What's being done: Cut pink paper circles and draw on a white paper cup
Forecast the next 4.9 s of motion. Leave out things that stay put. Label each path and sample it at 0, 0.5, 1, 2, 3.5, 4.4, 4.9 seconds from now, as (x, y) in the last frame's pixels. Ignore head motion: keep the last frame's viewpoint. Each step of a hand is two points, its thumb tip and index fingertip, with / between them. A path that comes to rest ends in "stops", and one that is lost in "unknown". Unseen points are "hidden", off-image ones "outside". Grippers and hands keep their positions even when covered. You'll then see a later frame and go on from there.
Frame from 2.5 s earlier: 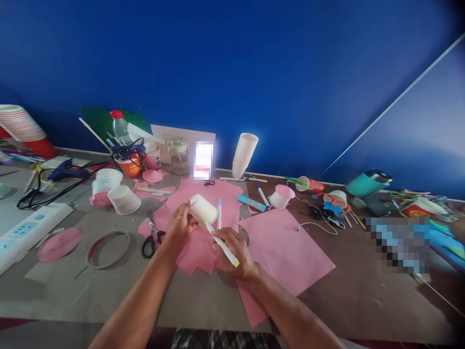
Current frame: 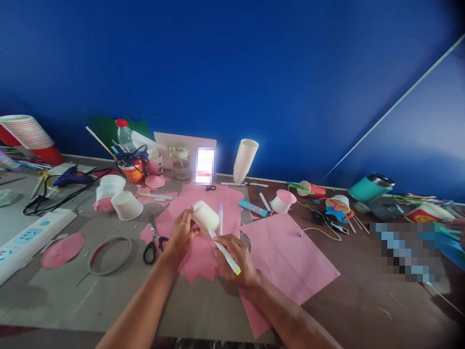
white marker with yellow end: (226, 254) (226, 253) (226, 253) (239, 252) (235, 249) (234, 249) (234, 253)
right hand: (218, 252)/(212, 242) (218, 251)/(210, 243) (219, 250)/(210, 242) (230, 246)/(223, 235) (227, 246)/(222, 237) (227, 246)/(220, 237) (226, 249)/(220, 240)

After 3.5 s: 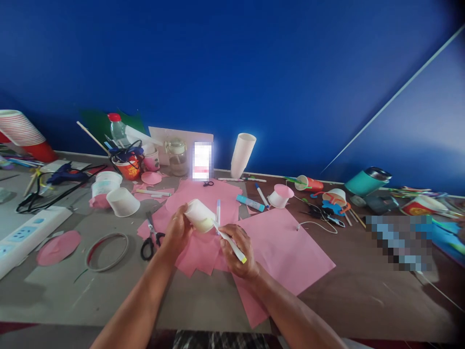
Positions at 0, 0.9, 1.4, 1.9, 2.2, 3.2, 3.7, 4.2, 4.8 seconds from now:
white marker with yellow end: (232, 243) (230, 244) (230, 247) (228, 247) (227, 249) (223, 248) (224, 248) stops
right hand: (224, 241)/(218, 231) (223, 240)/(216, 232) (223, 244)/(216, 235) (221, 245)/(214, 237) (220, 247)/(212, 238) (215, 245)/(208, 234) (216, 245)/(210, 236) (217, 244)/(209, 234) (221, 245)/(214, 236)

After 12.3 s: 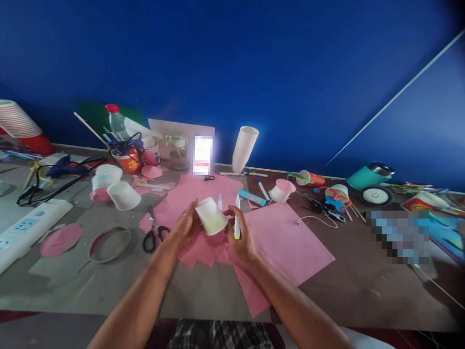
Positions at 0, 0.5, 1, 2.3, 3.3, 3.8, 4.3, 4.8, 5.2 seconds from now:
white paper cup with yellow coloring: (211, 216) (219, 217) (216, 214) (208, 206) (207, 205) (206, 205) (207, 205) (208, 208) (210, 212)
white marker with yellow end: (238, 217) (238, 218) (248, 215) (242, 229) (245, 227) (244, 227) (246, 225) (249, 217) (241, 219)
left hand: (201, 196)/(210, 205) (207, 205)/(214, 211) (210, 211)/(212, 199) (205, 208)/(206, 194) (203, 208)/(205, 194) (201, 207)/(203, 194) (202, 208)/(204, 194) (200, 205)/(206, 194) (202, 206)/(208, 197)
right hand: (228, 223)/(227, 208) (230, 221)/(227, 212) (239, 215)/(240, 201) (236, 222)/(231, 220) (240, 221)/(235, 218) (239, 221)/(233, 220) (241, 220)/(236, 216) (240, 217)/(241, 203) (230, 223)/(232, 206)

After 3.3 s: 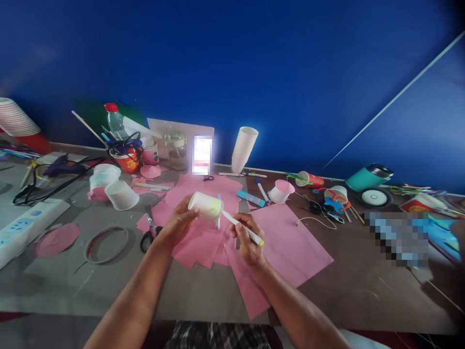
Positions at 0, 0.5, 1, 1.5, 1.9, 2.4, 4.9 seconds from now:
white paper cup with yellow coloring: (206, 206) (204, 205) (205, 206) (206, 209) (209, 213) (209, 216) (200, 216)
white marker with yellow end: (243, 228) (242, 228) (244, 226) (247, 218) (239, 220) (235, 224) (224, 234)
right hand: (239, 222)/(233, 219) (237, 222)/(232, 221) (239, 221)/(235, 216) (239, 217)/(239, 203) (229, 224)/(230, 207) (225, 229)/(224, 213) (215, 240)/(212, 220)

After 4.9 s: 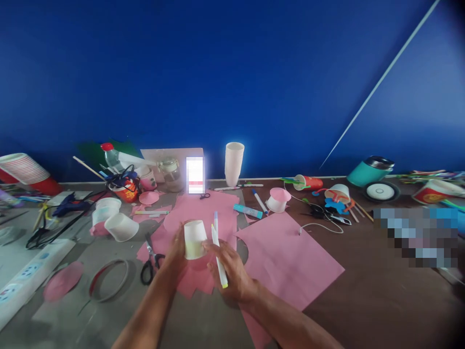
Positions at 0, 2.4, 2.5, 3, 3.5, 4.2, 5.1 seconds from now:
white marker with yellow end: (219, 257) (230, 257) stops
left hand: (192, 228)/(193, 221) (194, 225)/(202, 220) stops
right hand: (212, 265)/(204, 245) (216, 254)/(216, 257) (215, 254)/(215, 257) (215, 254)/(215, 258) (216, 255)/(216, 259) (216, 252)/(216, 256) (217, 250)/(218, 255)

